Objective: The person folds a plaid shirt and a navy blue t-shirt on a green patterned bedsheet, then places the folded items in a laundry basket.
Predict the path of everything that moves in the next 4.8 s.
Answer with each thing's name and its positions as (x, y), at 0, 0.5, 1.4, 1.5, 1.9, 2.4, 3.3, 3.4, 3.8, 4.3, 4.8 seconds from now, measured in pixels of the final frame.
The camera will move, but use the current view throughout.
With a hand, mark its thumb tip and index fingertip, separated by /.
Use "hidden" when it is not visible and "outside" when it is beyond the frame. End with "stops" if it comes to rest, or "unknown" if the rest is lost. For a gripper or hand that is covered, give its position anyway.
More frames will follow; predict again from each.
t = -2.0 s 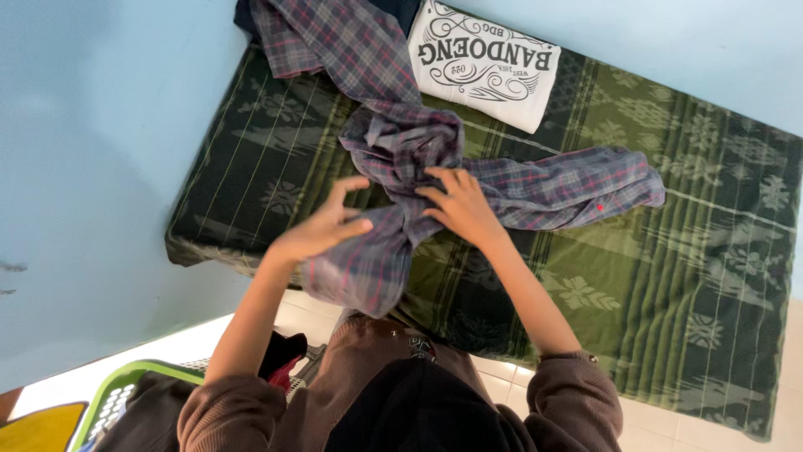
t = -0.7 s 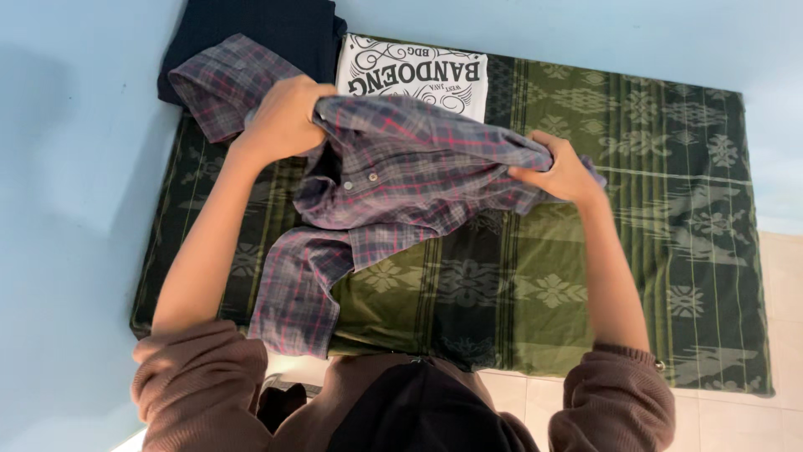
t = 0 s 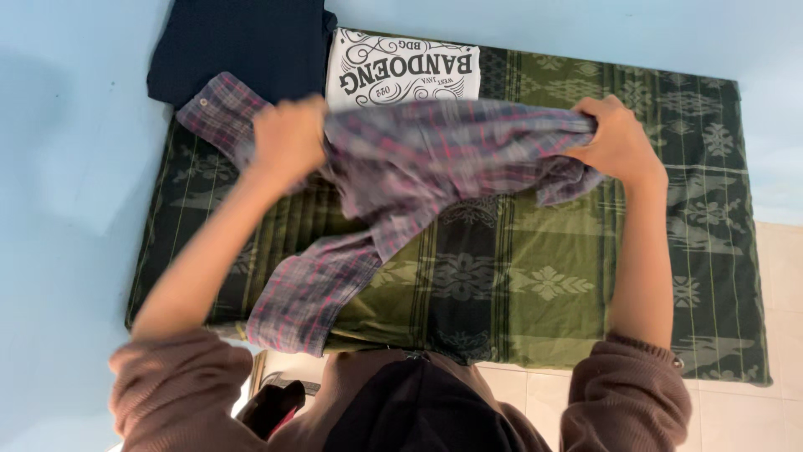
purple plaid shirt: (401, 163) (431, 81) (412, 238) (410, 233) (421, 245) (428, 239) (439, 193) (443, 191) (444, 201) (411, 209) (416, 203)
left hand: (326, 139)/(317, 121) (316, 113)/(327, 75) (337, 173)/(330, 155) (330, 167)/(332, 174) (347, 227)/(357, 208) (346, 180)/(338, 181) outside (374, 10)/outside (398, 216)/(398, 166) (246, 237)/(248, 203) (346, 143)/(330, 106)
right hand: (569, 143)/(577, 109) (622, 100)/(665, 63) (355, 178)/(363, 157) (362, 170)/(368, 148) (393, 180)/(392, 165) (373, 199)/(386, 186) (488, 112)/(495, 75) (491, 146)/(496, 113) (558, 184)/(545, 159) (591, 289)/(581, 270) (559, 187)/(571, 183)

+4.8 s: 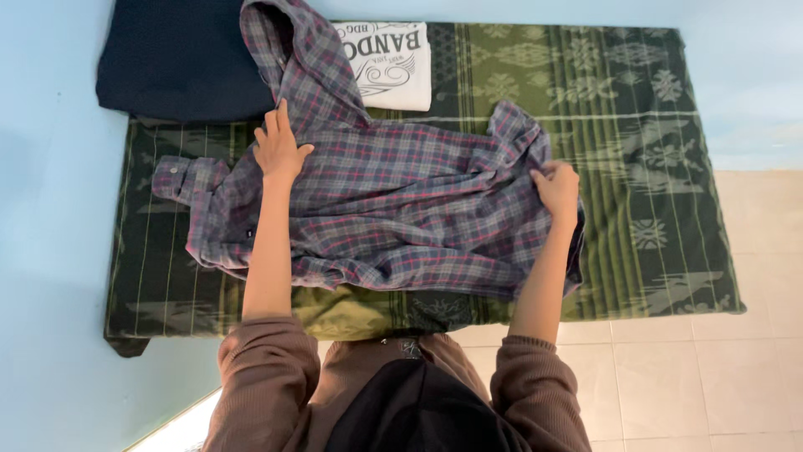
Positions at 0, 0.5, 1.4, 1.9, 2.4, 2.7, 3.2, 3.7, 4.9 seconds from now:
purple plaid shirt: (389, 201) (397, 203) (386, 193) (393, 204) (406, 202) (405, 199) (414, 199) (407, 194) (418, 213)
left hand: (308, 145)/(286, 107) (344, 137)/(355, 113) (268, 165)/(231, 125) (233, 205)/(202, 165) (377, 135)/(379, 117) (358, 97)/(353, 91) (416, 174)/(414, 139) (322, 189)/(315, 158) (432, 168)/(431, 137)
right hand: (533, 173)/(545, 167) (541, 172)/(547, 140) (529, 187)/(577, 168) (574, 232)/(605, 208) (479, 136)/(483, 113) (513, 115)/(516, 105) (433, 161)/(442, 126) (553, 174)/(592, 160) (464, 149)/(485, 120)

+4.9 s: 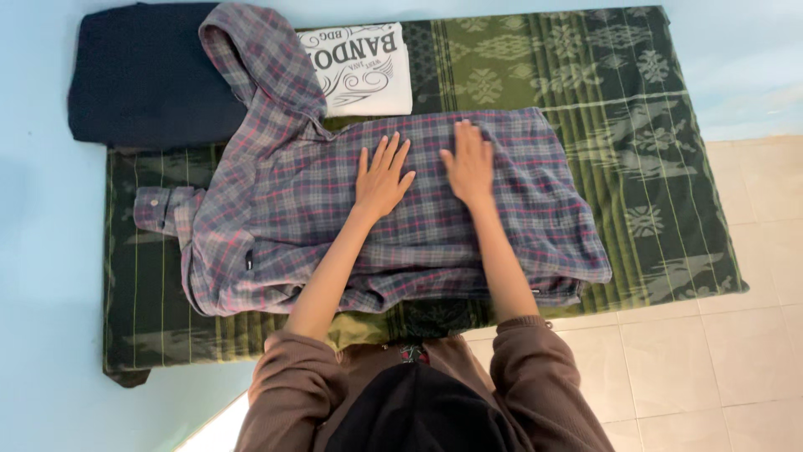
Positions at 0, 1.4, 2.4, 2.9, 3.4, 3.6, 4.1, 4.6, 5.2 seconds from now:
purple plaid shirt: (401, 220) (365, 214) (313, 216) (328, 222) (319, 220) (328, 210) (332, 220) (322, 233) (337, 230)
left hand: (412, 174)/(407, 143) (239, 176)/(246, 161) (212, 147)/(201, 133) (197, 159)/(189, 148) (229, 177)/(216, 131) (271, 197)/(285, 169) (194, 223)/(194, 197) (154, 265)/(190, 246) (206, 163)/(177, 133)
right hand: (443, 151)/(461, 120) (440, 151)/(458, 124) (214, 83)/(202, 46) outside (332, 132)/(347, 138) (293, 243)/(294, 235) (390, 160)/(382, 132) (460, 163)/(447, 154) (490, 160)/(479, 144)

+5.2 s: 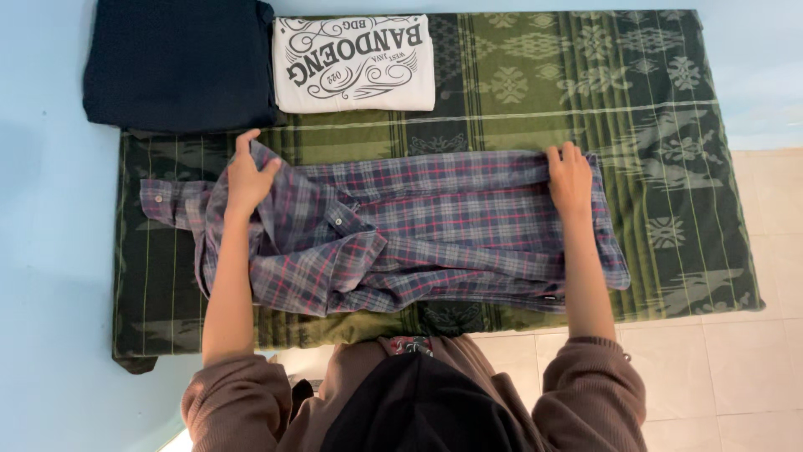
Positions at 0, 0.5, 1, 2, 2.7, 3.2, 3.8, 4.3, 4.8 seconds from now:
purple plaid shirt: (401, 232) (407, 210) (406, 212) (407, 218) (404, 219) stops
left hand: (276, 158)/(251, 127) (256, 113)/(218, 86) (284, 185)/(229, 142) (332, 166)/(321, 150) (359, 201)/(360, 176) (350, 200)/(356, 192) (401, 183)/(399, 149) (402, 187)/(400, 153) (349, 190)/(337, 161)
right hand: (559, 167)/(550, 151) (570, 114)/(565, 98) (579, 156)/(564, 126) (583, 122)/(592, 115) (552, 162)/(537, 144) (544, 177)/(532, 140) (526, 133)/(534, 105) (563, 123)/(584, 114) (438, 163)/(444, 128)

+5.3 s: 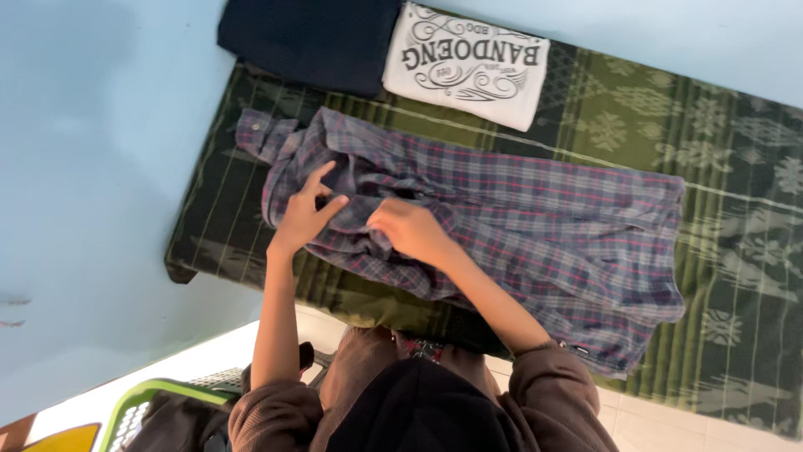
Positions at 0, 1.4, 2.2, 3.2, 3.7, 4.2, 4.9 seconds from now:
purple plaid shirt: (470, 232) (454, 229) (470, 235) (475, 232) (468, 226) (458, 216) (468, 210)
left hand: (340, 199)/(329, 164) (319, 220)/(336, 209) (409, 152)/(399, 139) (437, 244)/(467, 223) (418, 164)/(425, 133) (407, 128)/(399, 120) (329, 154)/(328, 141)
right hand: (374, 225)/(375, 221) (418, 263)/(416, 220) (618, 242)/(661, 209) (639, 249)/(641, 224) (628, 206)/(634, 174) (639, 184)/(649, 179) (467, 208)/(464, 192)

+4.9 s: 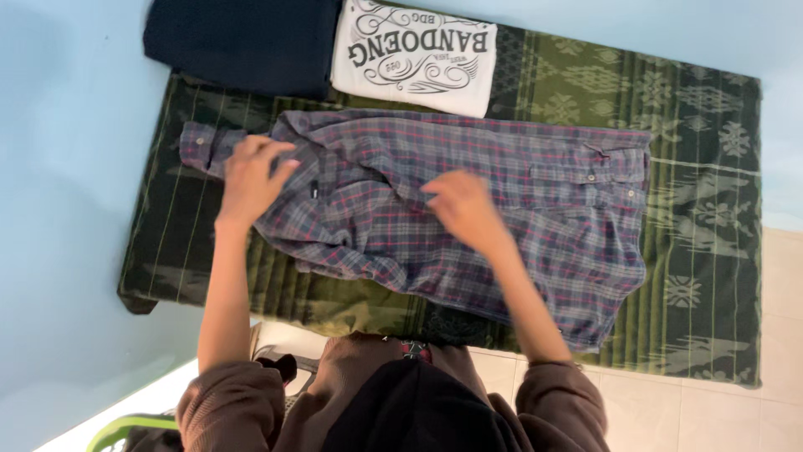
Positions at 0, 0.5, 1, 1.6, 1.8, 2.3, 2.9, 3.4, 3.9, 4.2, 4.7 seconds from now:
purple plaid shirt: (439, 207) (441, 196) (456, 207) (437, 214) (431, 211) (439, 200) (418, 200) (406, 210) (446, 217) (452, 222) (458, 235)
left hand: (289, 163)/(286, 149) (259, 206)/(228, 151) (223, 280)/(236, 273) (303, 287)/(286, 277) (288, 329)/(259, 328) (285, 231)/(258, 222) (248, 271)/(204, 232) (382, 279)/(387, 255) (407, 297)/(455, 272) (420, 325)/(447, 309) (444, 332)/(465, 321)
right hand: (437, 205)/(432, 189) (357, 222)/(359, 211) (379, 201)/(380, 210) (353, 301)/(328, 271) (380, 284)/(349, 274) (325, 132)/(316, 123) (286, 121)/(290, 106) (387, 207)/(387, 187) (535, 324)/(527, 296) (597, 355)/(586, 335) (655, 336)/(652, 335)

